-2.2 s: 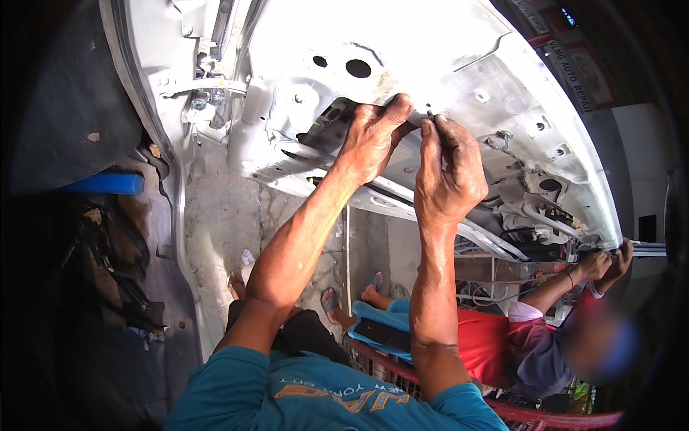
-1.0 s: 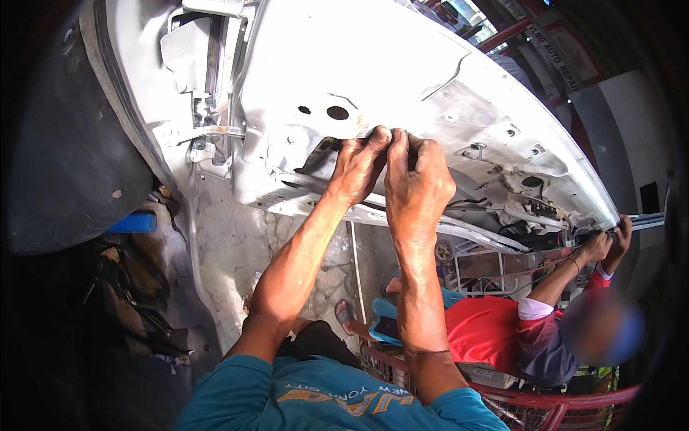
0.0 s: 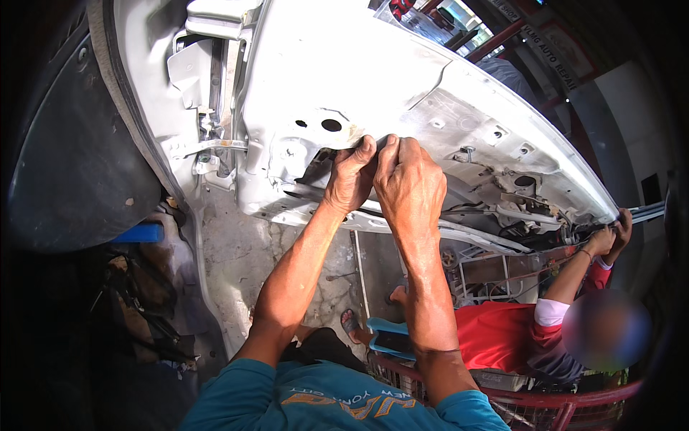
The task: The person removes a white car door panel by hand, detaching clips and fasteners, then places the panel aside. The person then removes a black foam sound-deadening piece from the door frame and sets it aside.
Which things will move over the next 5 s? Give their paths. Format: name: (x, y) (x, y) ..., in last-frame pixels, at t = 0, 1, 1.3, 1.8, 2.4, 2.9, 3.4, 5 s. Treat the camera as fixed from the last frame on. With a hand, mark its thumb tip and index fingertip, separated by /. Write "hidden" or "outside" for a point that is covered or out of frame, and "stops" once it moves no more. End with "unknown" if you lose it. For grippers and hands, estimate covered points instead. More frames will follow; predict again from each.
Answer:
left hand: (368, 138)/(377, 133) (381, 138)/(392, 124) (381, 136)/(398, 120) (387, 137)/(381, 162) (355, 185)/(351, 166) (344, 253)/(343, 244) (330, 265)/(330, 257) (277, 229)/(268, 221)
right hand: (388, 141)/(399, 157) (400, 135)/(412, 150) (399, 131)/(411, 150) (379, 198)/(393, 219) (410, 139)/(389, 115) (401, 80)/(364, 67) (404, 73)/(370, 65) (387, 202)/(408, 181)

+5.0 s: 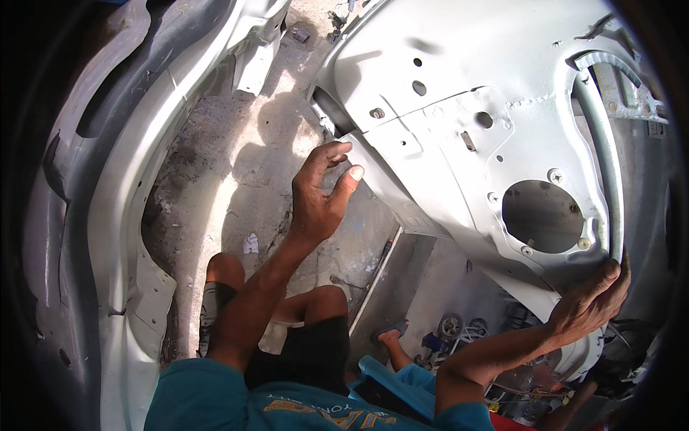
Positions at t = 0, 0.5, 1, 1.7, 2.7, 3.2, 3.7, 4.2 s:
small metal bolt with washer: hidden hidden hidden (302, 309) (329, 320) (348, 318) (355, 328) (302, 313)
left hand: (359, 170)/(348, 146) (370, 127)/(357, 112) (344, 75)/(339, 64) (305, 23)/(303, 26) (331, 231)/(334, 226) (352, 317)/(359, 316) (354, 315)/(357, 314) (345, 310)/(348, 311)

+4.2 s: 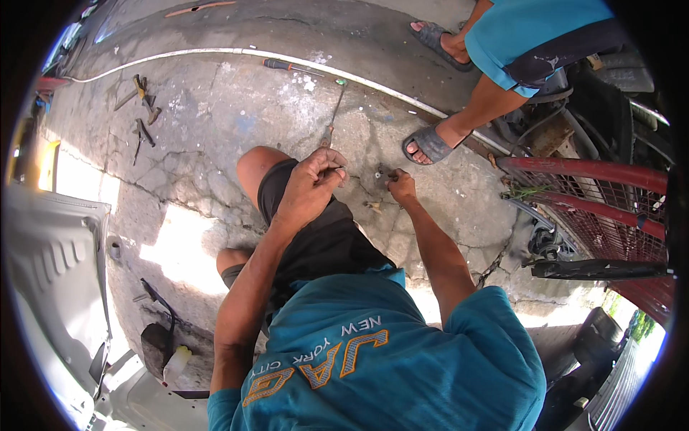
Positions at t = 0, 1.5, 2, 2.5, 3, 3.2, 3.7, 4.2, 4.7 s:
left hand: (341, 173)/(345, 164) (351, 173)/(352, 164) (351, 187)/(357, 173) (361, 188)/(365, 174) (347, 180)/(353, 170) (351, 174)/(350, 165) (347, 207)/(349, 184) unknown
right hand: (385, 181)/(390, 175) (363, 154)/(370, 152) (370, 165)/(375, 163) (369, 157)/(368, 156) (346, 144)/(342, 146) (345, 146)/(338, 149) (365, 153)/(368, 155) (303, 103)/(305, 103) (229, 214)/(233, 206)

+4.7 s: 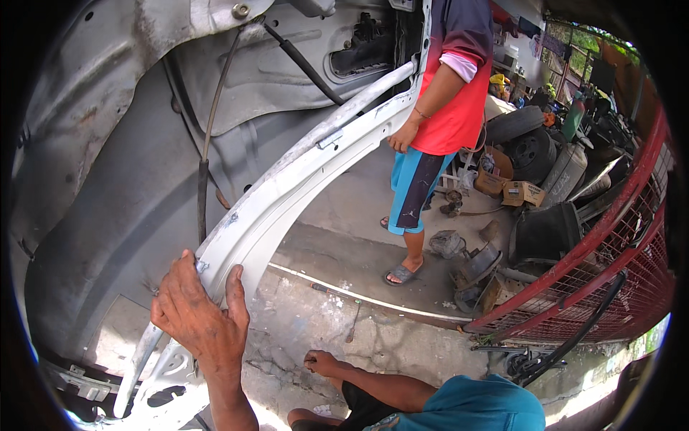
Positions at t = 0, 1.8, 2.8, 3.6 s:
left hand: (234, 273)/(184, 248) (362, 92)/(349, 123) (357, 112)/(355, 129) (359, 92)/(360, 107)
right hand: (305, 363)/(305, 361) (481, 318)/(480, 320) (431, 316)/(429, 317) (386, 167)/(382, 169)

